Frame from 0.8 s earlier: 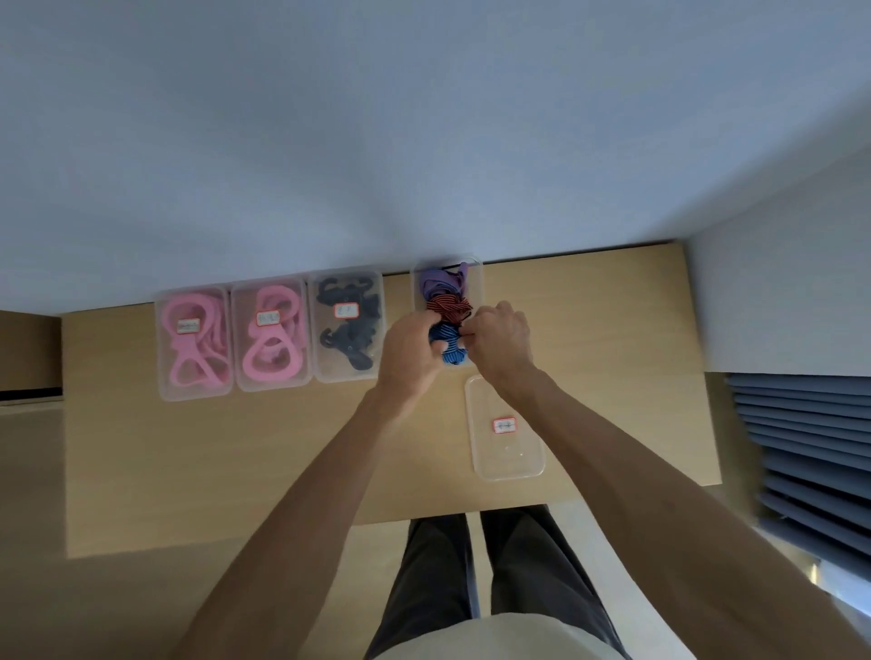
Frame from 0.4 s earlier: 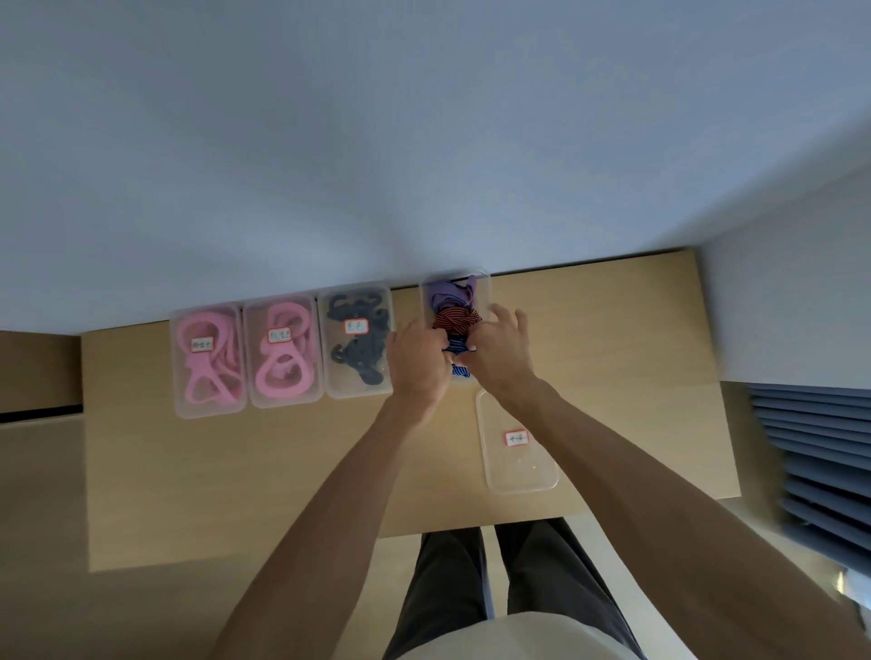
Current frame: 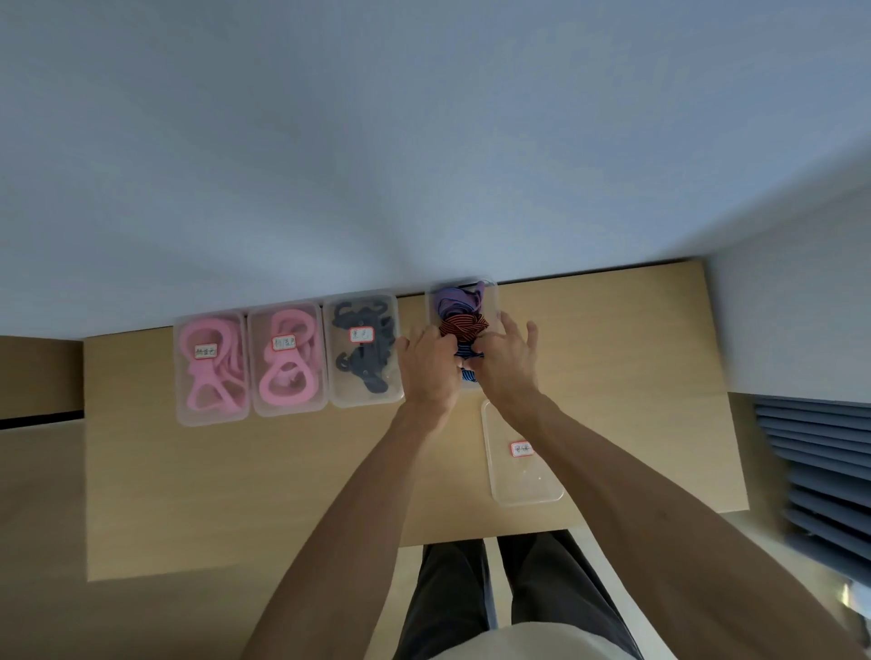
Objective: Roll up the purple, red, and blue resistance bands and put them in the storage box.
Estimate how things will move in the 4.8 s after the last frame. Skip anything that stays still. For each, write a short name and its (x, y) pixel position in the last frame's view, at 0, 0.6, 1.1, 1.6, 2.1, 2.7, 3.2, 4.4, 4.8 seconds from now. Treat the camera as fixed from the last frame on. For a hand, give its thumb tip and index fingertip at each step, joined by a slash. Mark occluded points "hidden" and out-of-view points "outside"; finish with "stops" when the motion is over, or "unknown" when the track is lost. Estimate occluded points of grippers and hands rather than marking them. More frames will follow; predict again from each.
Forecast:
blue striped resistance band: (467, 362) (469, 365) (475, 379) stops
clear plastic lid with label: (521, 450) (521, 450) (521, 450) (521, 450) (536, 449) (548, 393) (496, 382) (471, 346) (471, 361)
left hand: (453, 352)/(451, 354) (451, 367)/(454, 335) (457, 357)/(457, 332) (452, 430)/(460, 425) (495, 463)/(500, 470) (509, 396)/(513, 390) (447, 354)/(448, 323) (431, 377)/(438, 377) (428, 371)/(433, 378)
right hand: (466, 355)/(475, 363) (484, 361)/(471, 322) (486, 359)/(473, 316) (549, 427)/(546, 407) (577, 461)/(579, 440) (586, 398)/(589, 385) (519, 349)/(495, 344) (510, 345)/(510, 333) (507, 357)/(503, 361)

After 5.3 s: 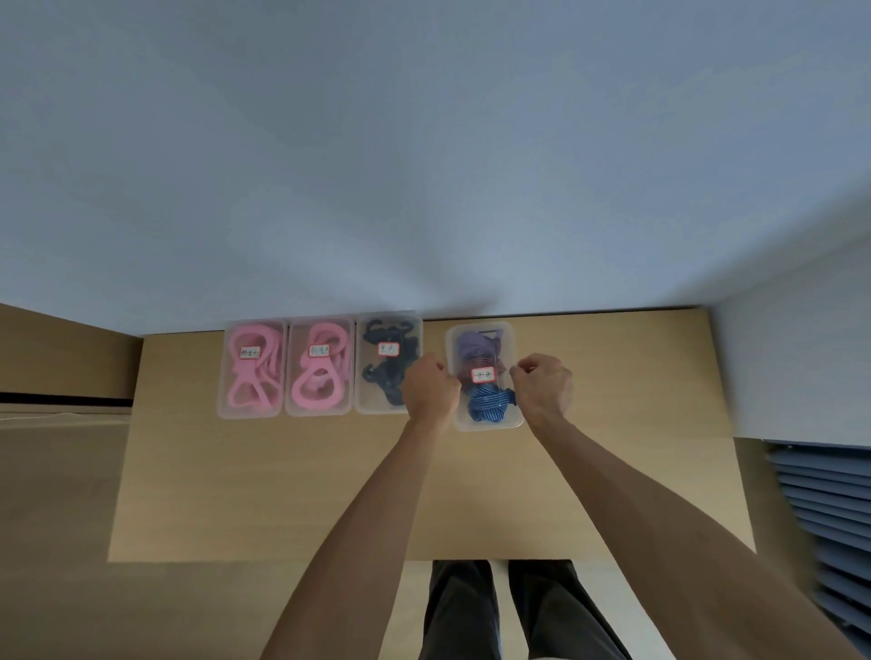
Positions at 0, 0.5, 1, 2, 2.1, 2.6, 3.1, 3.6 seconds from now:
left hand: (439, 379)/(444, 381) (444, 375)/(451, 380) (449, 417)/(456, 422) (461, 361)/(454, 347) (467, 360)/(452, 329) (465, 348)/(453, 313) (463, 346)/(461, 338) (464, 384)/(451, 360)
right hand: (520, 368)/(516, 370) (516, 366)/(516, 366) (520, 401)/(514, 398) (516, 356)/(513, 347) (507, 342)/(509, 339) (493, 347)/(499, 334) (493, 354)/(508, 327) (504, 392)/(506, 357)

